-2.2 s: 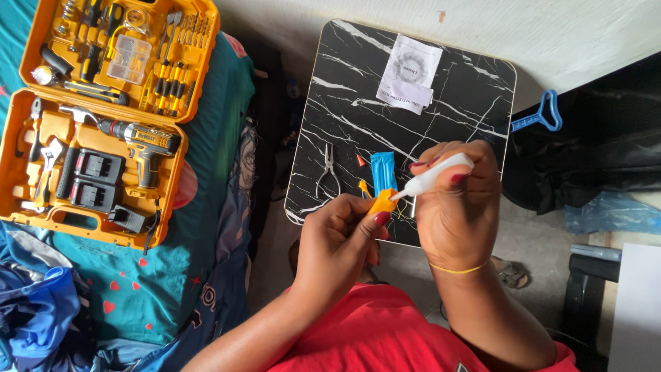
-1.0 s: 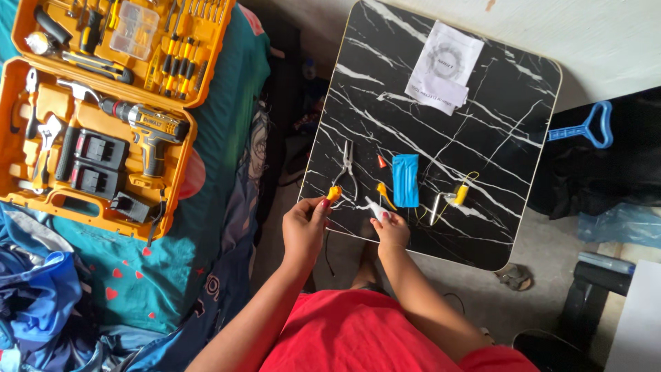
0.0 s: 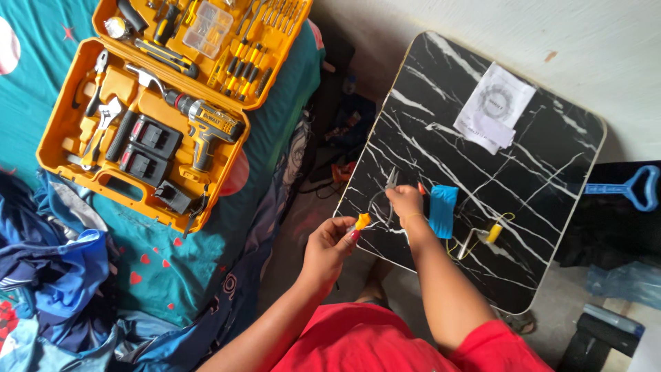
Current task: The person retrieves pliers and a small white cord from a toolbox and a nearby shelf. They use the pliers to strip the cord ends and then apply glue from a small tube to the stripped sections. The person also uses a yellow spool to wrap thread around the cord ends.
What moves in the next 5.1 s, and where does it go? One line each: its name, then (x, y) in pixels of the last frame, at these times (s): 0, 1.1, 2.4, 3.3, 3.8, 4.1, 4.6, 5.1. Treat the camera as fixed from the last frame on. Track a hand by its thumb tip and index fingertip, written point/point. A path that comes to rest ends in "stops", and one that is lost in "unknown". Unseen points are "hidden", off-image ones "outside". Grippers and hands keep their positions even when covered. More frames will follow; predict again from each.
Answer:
yellow plier handle grip: (362, 222) (429, 255) (449, 269) (454, 292) (448, 259) stops
metal needle-nose pliers: (391, 186) (640, 349) outside outside (534, 340) (532, 343) (532, 341) (526, 335)
left hand: (356, 232)/(355, 224) (421, 269)/(423, 260) (443, 281)/(444, 275) (444, 299)/(443, 289) (440, 261)/(442, 267) (435, 256)/(434, 267) (438, 255)/(436, 266) (440, 266)/(440, 267)
right hand: (387, 190)/(389, 193) (551, 249)/(533, 253) (488, 284)/(458, 243) (514, 247)/(492, 259) (497, 208)/(482, 225) stops

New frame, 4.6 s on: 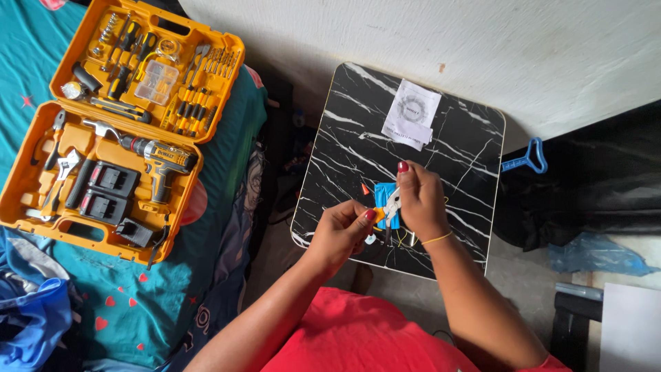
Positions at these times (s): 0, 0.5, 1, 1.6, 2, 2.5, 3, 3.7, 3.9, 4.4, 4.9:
yellow plier handle grip: (377, 215) (378, 218) (377, 219) (347, 208) (335, 210) (327, 221) (329, 216) (343, 223) (347, 222) (334, 208) (318, 214)
metal needle-nose pliers: (393, 206) (393, 208) (388, 206) (352, 191) (338, 194) (331, 209) (337, 208) (354, 222) (359, 221) (344, 200) (322, 208)
left hand: (370, 211)/(370, 222) (374, 222)/(375, 224) (373, 225)/(373, 228) (350, 216)/(350, 217) (338, 216)/(339, 214) (331, 229)/(331, 227) (329, 224)/(326, 216) (339, 237)/(342, 219) (340, 239)/(346, 218) (328, 219)/(332, 211) (320, 221)/(315, 218)
right hand: (402, 165)/(399, 184) (405, 167)/(400, 187) (399, 168)/(390, 189) (368, 226)/(370, 234) (362, 222)/(361, 227) (345, 242)/(346, 235) (344, 228)/(346, 221) (357, 194)/(361, 215) (364, 193)/(364, 213) (383, 199)/(370, 216) (360, 235)/(366, 228)

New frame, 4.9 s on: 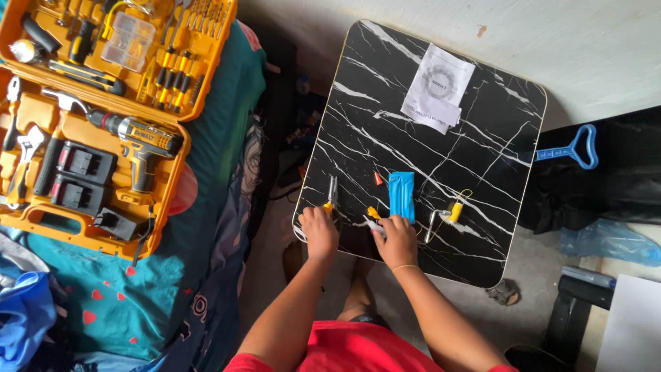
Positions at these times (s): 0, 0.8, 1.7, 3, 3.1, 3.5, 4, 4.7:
small white glue bottle: (376, 227) (436, 222) (496, 232) (534, 310) (532, 310) (529, 319) (548, 323) (543, 315)
yellow plier handle grip: (327, 209) (340, 216) stops
yellow plier handle grip: (374, 214) (373, 207) (425, 241) (439, 292) (441, 293) (443, 298) (448, 300) (449, 299)
metal needle-nose pliers: (333, 200) (346, 203) stops
left hand: (330, 214)/(325, 211) (384, 211)/(369, 216) (418, 240)/(420, 230) (432, 285)/(436, 264) (432, 285)/(437, 265) (433, 288)/(436, 267) stops
right hand: (375, 230)/(381, 224) (431, 228)/(435, 225) (497, 218)/(478, 218) (510, 293)/(497, 268) (505, 293)/(493, 268) (495, 304)/(485, 277) (514, 304)/(494, 275) (514, 296)/(495, 271)

